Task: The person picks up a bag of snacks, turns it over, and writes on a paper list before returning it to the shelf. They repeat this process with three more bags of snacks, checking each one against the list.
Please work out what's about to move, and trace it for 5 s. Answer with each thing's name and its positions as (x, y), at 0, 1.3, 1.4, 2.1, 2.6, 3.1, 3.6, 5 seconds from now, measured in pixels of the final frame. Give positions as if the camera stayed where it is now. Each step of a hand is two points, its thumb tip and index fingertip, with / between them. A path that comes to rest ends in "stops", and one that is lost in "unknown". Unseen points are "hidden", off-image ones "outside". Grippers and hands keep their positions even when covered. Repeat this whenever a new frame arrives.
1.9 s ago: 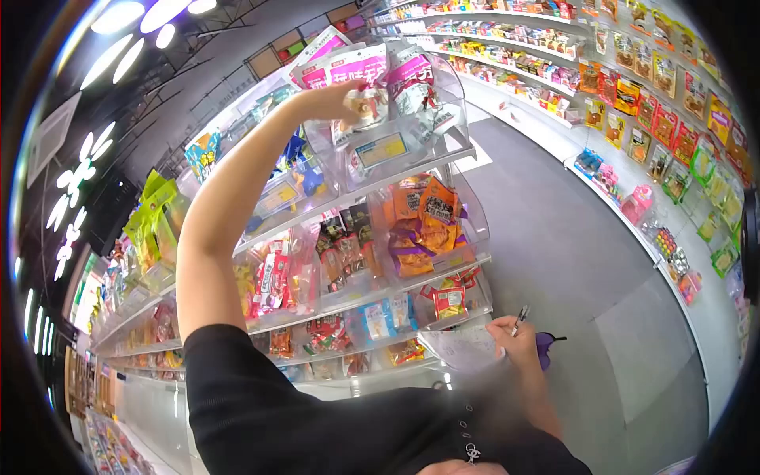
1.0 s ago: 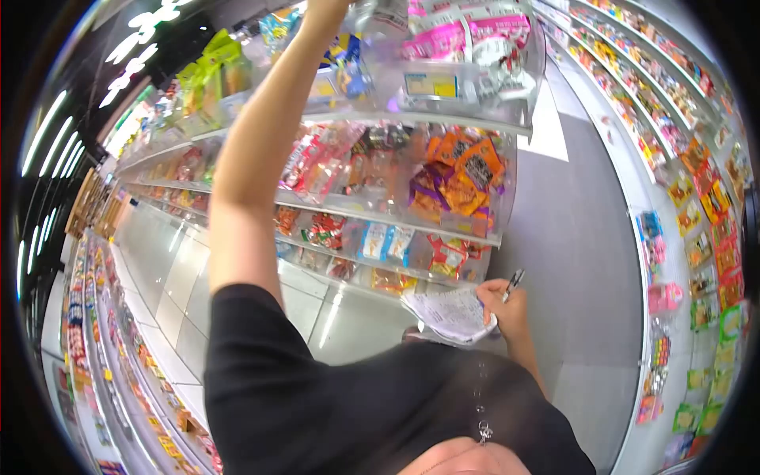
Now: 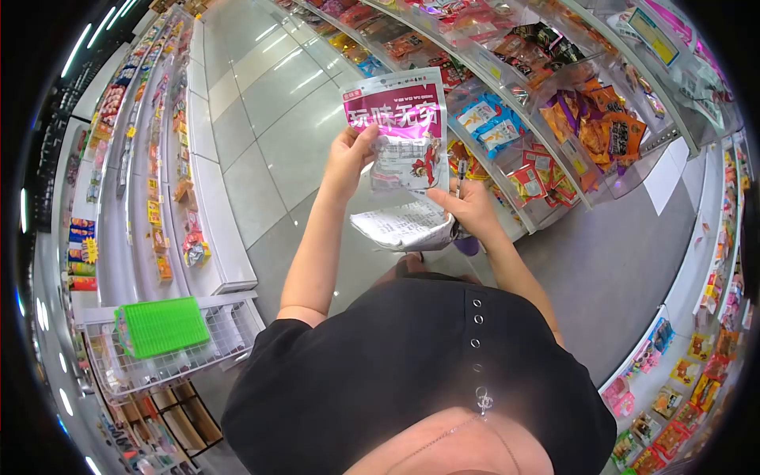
pink and white snack bag: (400, 131) (409, 146) (409, 146) (416, 147) (417, 152) (422, 158) (431, 162) (436, 155)
handwritten paper list: (404, 226) (406, 229) (408, 229) (413, 237) (414, 244) (416, 252) (421, 250) (427, 248)
black and clear pen: (460, 178) (467, 187) (468, 189) (470, 202) (472, 207) (475, 215) (483, 215) hidden
purple cloth mask: (468, 245) (458, 243) (463, 241) (465, 248) (463, 254) (467, 259) (470, 265) hidden
left hand: (372, 127)/(378, 123) (372, 143)/(376, 141) (375, 146)/(376, 142) (380, 147)/(385, 145) (382, 151)/(386, 152) (386, 155)/(392, 152) (391, 159)/(402, 164) (401, 162)/(426, 159)
right hand: (433, 192)/(440, 201) (437, 196)/(434, 199) (439, 198)/(437, 204) (443, 209)/(442, 216) (442, 215)/(440, 217) (445, 221)/(443, 223) (453, 222)/(449, 224) (461, 223)/(460, 230)

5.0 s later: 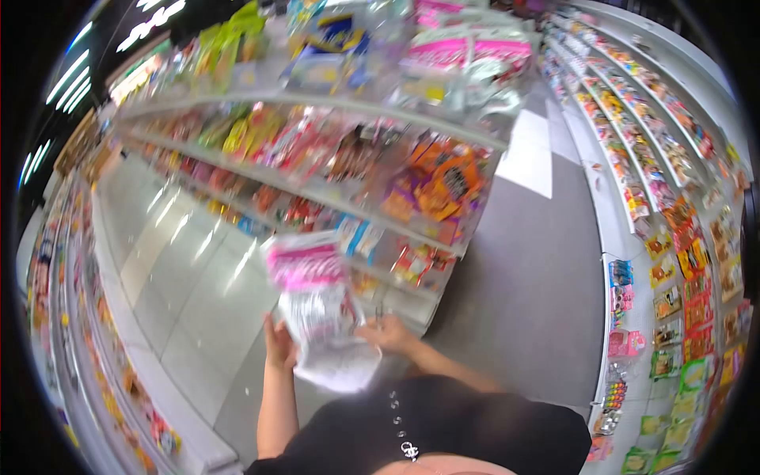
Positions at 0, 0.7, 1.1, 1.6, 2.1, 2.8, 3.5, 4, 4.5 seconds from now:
pink and white snack bag: (313, 291) outside (446, 40) hidden hidden hidden (436, 41) stops
handwritten paper list: (342, 366) (423, 321) (438, 325) (421, 289) (341, 298) (328, 293) (422, 318) (508, 349) (514, 341)
black and clear pen: hidden (477, 301) (491, 313) (477, 289) (441, 291) (385, 293) (480, 318) (528, 374) (534, 367)
purple cloth mask: hidden hidden hidden (443, 348) (386, 342) (347, 357) (381, 322) (535, 171) (500, 167)
left hand: (286, 310)/(307, 298) outside (447, 46)/(441, 13) (360, 227)/(365, 233) (297, 313)/(333, 293) (351, 352)/(349, 337) (382, 317)/(382, 311) (510, 132)/(513, 140) (501, 141)/(498, 137)
right hand: (357, 334)/(360, 339) (452, 308)/(445, 309) (466, 314)/(462, 318) (455, 283)/(444, 284) (382, 280)/(368, 280) (357, 294)/(349, 285) (454, 324)/(453, 319) (524, 369)/(524, 366) (530, 361)/(530, 359)

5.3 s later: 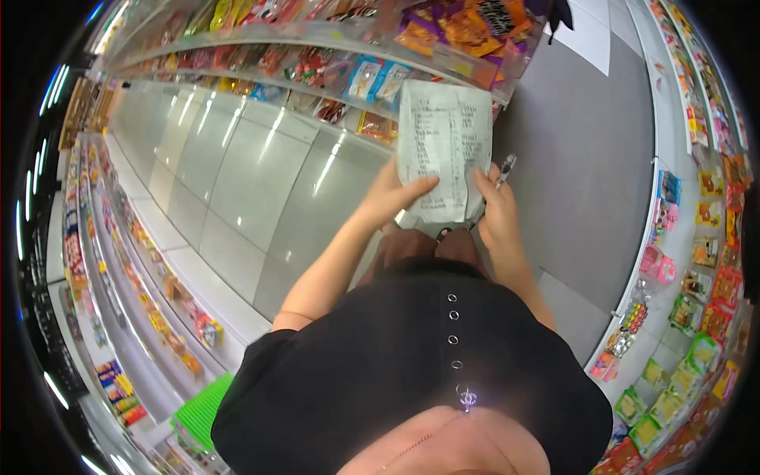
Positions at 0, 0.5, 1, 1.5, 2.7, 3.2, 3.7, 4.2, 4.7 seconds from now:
handwritten paper list: (444, 151) (397, 139) (366, 112) (380, 86) (524, 226) (429, 217) (387, 216) (329, 238) (311, 230)
black and clear pen: (502, 176) (462, 163) (480, 138) (484, 130) (550, 263) (470, 199) (388, 145) (320, 164) (308, 157)
orange and purple snack bag: (484, 24) (484, 24) (484, 24) (484, 24) outside (352, 148) (315, 135) (255, 165) (248, 156)
left hand: (435, 182)/(426, 155) (397, 186)/(389, 162) (370, 156)/(369, 144) (373, 132)/(379, 120) outside (336, 119)/(362, 117) (257, 133)/(297, 109) (218, 147)/(221, 140) (215, 161)/(227, 147)
right hand: (485, 169)/(474, 157) (416, 168)/(421, 159) (488, 117)/(469, 111) (491, 115)/(491, 92) (540, 235)/(547, 233) (402, 163)/(392, 182) (358, 157)/(358, 149) (300, 186)/(302, 182) (290, 181)/(290, 173)

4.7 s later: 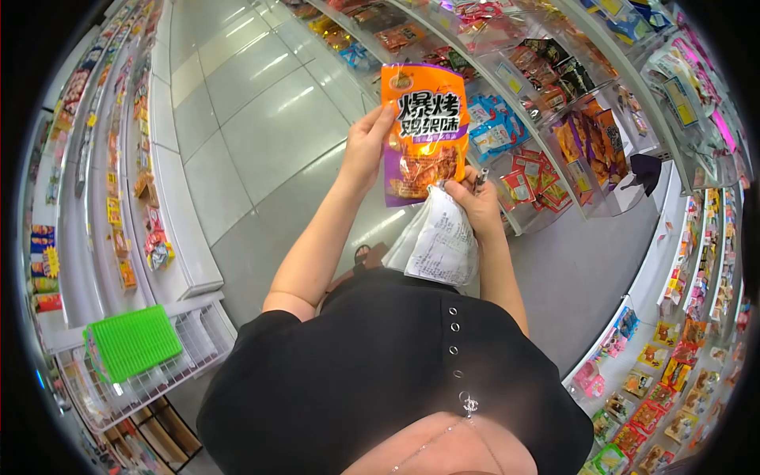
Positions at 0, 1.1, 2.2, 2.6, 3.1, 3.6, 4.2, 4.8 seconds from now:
handwritten paper list: (437, 240) (421, 246) (414, 251) (406, 245) (402, 242) (409, 243) stops
black and clear pen: (480, 179) (467, 189) (481, 200) (466, 194) (462, 189) (464, 193) (473, 194) (473, 197)
orange and purple snack bag: (424, 133) (408, 130) (402, 129) (389, 134) (391, 134) (423, 124) stops
left hand: (390, 108)/(406, 105) (365, 109)/(384, 105) (361, 134)/(334, 84) (353, 132)/(330, 93) (364, 138)/(345, 98) (419, 190)/(408, 128) (422, 186)/(409, 125) (411, 183)/(403, 126)
right hand: (447, 186)/(447, 177) (438, 190)/(437, 190) (449, 189)/(453, 198) (439, 186)/(441, 197) (438, 181)/(439, 192) (438, 193)/(435, 184) stops

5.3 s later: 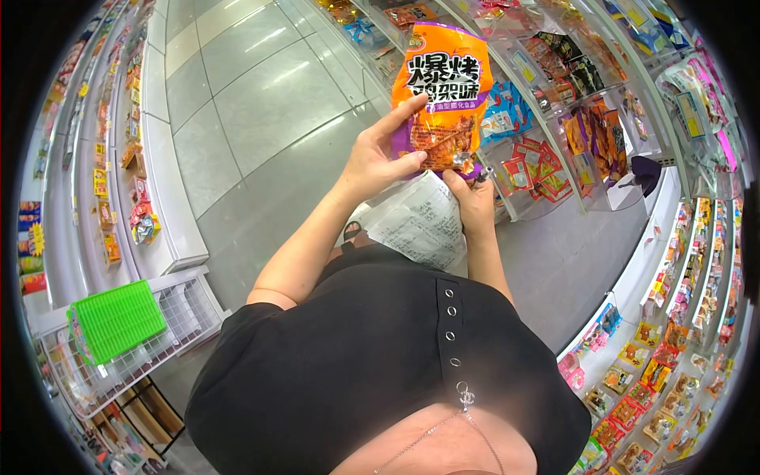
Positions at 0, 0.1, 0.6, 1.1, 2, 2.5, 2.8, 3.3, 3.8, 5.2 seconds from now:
handwritten paper list: (418, 221) (415, 224) (410, 231) (408, 231) (410, 233) (420, 226) (469, 291) (473, 292) (449, 270) (534, 243)
black and clear pen: (482, 176) (477, 175) (474, 181) (475, 181) (484, 183) (532, 184) (617, 241) (617, 269) (589, 239) (569, 237)
orange and purple snack bag: (442, 100) (444, 107) (448, 114) (452, 110) (447, 121) (477, 112) (554, 151) (572, 171) (543, 140) (614, 162)
left hand: (425, 158)/(422, 100) (429, 161)/(427, 103) (431, 173)/(431, 105) (433, 175)/(434, 106) (432, 177)/(426, 109) (462, 164)/(461, 94) (545, 204)/(556, 84) (560, 210)/(575, 97) (532, 170)/(531, 59) (593, 176)/(600, 165)
right hand: (447, 175)/(444, 163) (443, 175)/(441, 157) (440, 178)/(440, 161) (442, 178)/(442, 160) (455, 174)/(451, 165) (496, 160)/(489, 164) (589, 172)/(575, 175) (580, 210)/(570, 208) (539, 180)/(539, 179) (568, 225)/(554, 220)

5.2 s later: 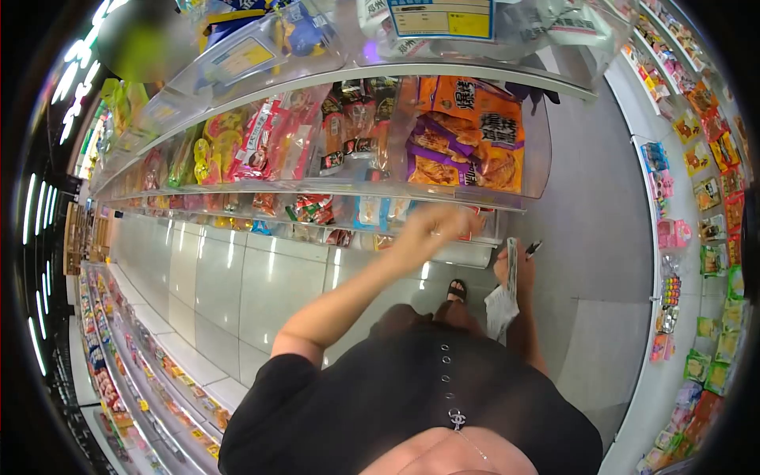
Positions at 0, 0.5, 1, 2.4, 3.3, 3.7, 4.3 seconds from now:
handwritten paper list: (503, 297) (418, 223) (419, 264) (292, 341) (300, 310) (292, 317) (297, 319)
black and clear pen: (531, 249) (484, 256) (431, 326) (295, 308) (311, 279) (306, 290) (313, 295)
black spicy strip packet: (382, 125) (382, 125) (387, 138) (229, 299) (251, 298) (248, 304) (244, 308)
left hand: (466, 238)/(470, 197) (389, 239)/(404, 234) (386, 133)/(379, 109) (219, 282)/(227, 265) (223, 303)/(232, 282) (220, 311)/(227, 288) (209, 319)/(214, 304)
right hand: (520, 241)/(503, 254) (467, 237)/(458, 229) (421, 291)/(434, 283) (283, 322)/(283, 315) (295, 289)/(298, 289) (289, 300)/(294, 300) (298, 299)/(310, 308)

